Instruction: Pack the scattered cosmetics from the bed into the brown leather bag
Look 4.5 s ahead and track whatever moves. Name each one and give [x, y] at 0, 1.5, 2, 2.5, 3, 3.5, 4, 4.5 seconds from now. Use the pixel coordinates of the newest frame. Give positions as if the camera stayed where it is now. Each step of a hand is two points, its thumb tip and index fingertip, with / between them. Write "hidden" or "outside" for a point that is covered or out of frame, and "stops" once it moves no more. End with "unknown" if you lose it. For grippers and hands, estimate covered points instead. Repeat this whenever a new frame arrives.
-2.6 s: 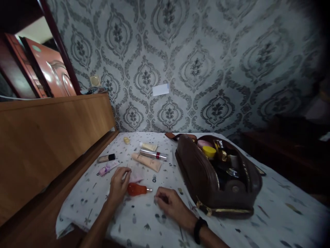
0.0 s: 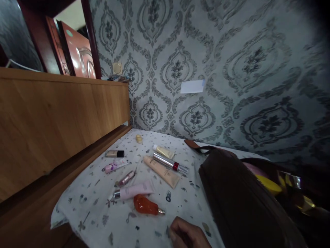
small pink lip gloss tube: [125, 179] [125, 179] [125, 179] [132, 170] [164, 180] [185, 192] [187, 192] [197, 192]

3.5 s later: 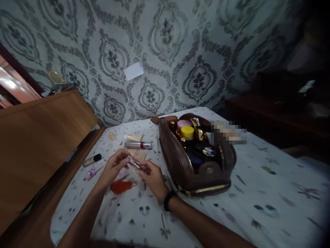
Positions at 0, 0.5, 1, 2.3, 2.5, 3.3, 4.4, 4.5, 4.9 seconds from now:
small pink lip gloss tube: [135, 163] [136, 162] [140, 159] [177, 119] [179, 121] hidden hidden hidden hidden
left hand: [131, 157]/[131, 155] [130, 157]/[131, 155] [136, 156]/[136, 152] [173, 116]/[176, 117] [174, 119]/[177, 120] [176, 129]/[177, 124] [178, 133]/[178, 128] stops
right hand: [137, 169]/[138, 167] [138, 168]/[140, 168] [147, 157]/[142, 167] [151, 155]/[140, 168] [151, 155]/[140, 169] [148, 156]/[140, 170] stops

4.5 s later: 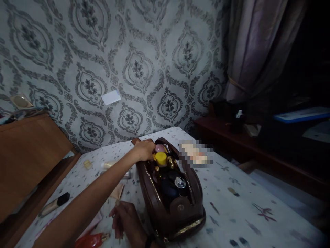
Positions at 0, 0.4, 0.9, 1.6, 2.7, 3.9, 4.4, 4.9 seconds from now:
small pink lip gloss tube: hidden hidden hidden hidden hidden [150, 152] [163, 172] [162, 173]
left hand: [152, 160]/[152, 155] [152, 160]/[152, 154] [152, 162]/[152, 156] [149, 161]/[150, 156] [151, 169]/[151, 161] [146, 148]/[147, 146] [162, 175]/[164, 173] [162, 177]/[164, 173]
right hand: [116, 194]/[111, 215] [117, 195]/[110, 215] [116, 195]/[110, 215] [116, 195]/[108, 215] [113, 198]/[108, 218] [109, 200]/[107, 220] stops

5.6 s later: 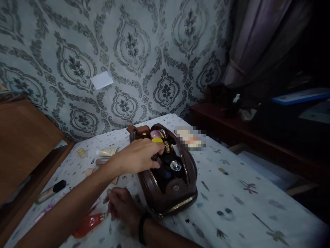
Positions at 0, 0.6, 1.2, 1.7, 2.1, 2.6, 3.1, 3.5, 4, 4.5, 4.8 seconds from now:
small pink lip gloss tube: [156, 158] [165, 163] [166, 163] [169, 163] [166, 165] [165, 167] [163, 166] [162, 164] [161, 164] [159, 161] [151, 139]
left hand: [157, 164]/[160, 156] [161, 164]/[168, 166] [166, 166]/[172, 161] [167, 169]/[171, 163] [165, 166]/[169, 166] [163, 169]/[170, 167] [159, 167]/[164, 166] [159, 167]/[163, 162] [162, 172]/[163, 163] [158, 163]/[161, 160] [152, 141]/[152, 138]

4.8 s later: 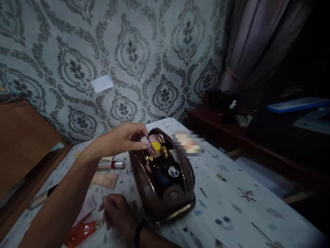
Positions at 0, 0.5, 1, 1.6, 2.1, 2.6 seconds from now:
left hand: [150, 146]/[150, 144] [141, 143]/[144, 140] [143, 140]/[145, 136] [140, 142]/[141, 139] [139, 144]/[137, 138] [138, 145]/[137, 140]

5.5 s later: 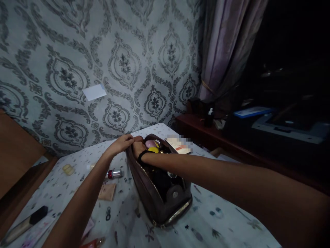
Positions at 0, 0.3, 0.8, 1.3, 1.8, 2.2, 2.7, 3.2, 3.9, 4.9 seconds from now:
peach cream tube: [106, 192] [106, 192] [106, 192] [106, 192] [106, 192] [106, 192] [106, 192] [106, 192] [101, 189] [79, 190]
left hand: [134, 142]/[134, 143] [135, 141]/[134, 143] [136, 141]/[134, 144] [136, 141]/[134, 146] [136, 141]/[134, 145] [135, 139]/[134, 143] [97, 163]/[99, 163] [67, 218]/[73, 216] [81, 200]/[89, 188] [81, 199]/[78, 189]

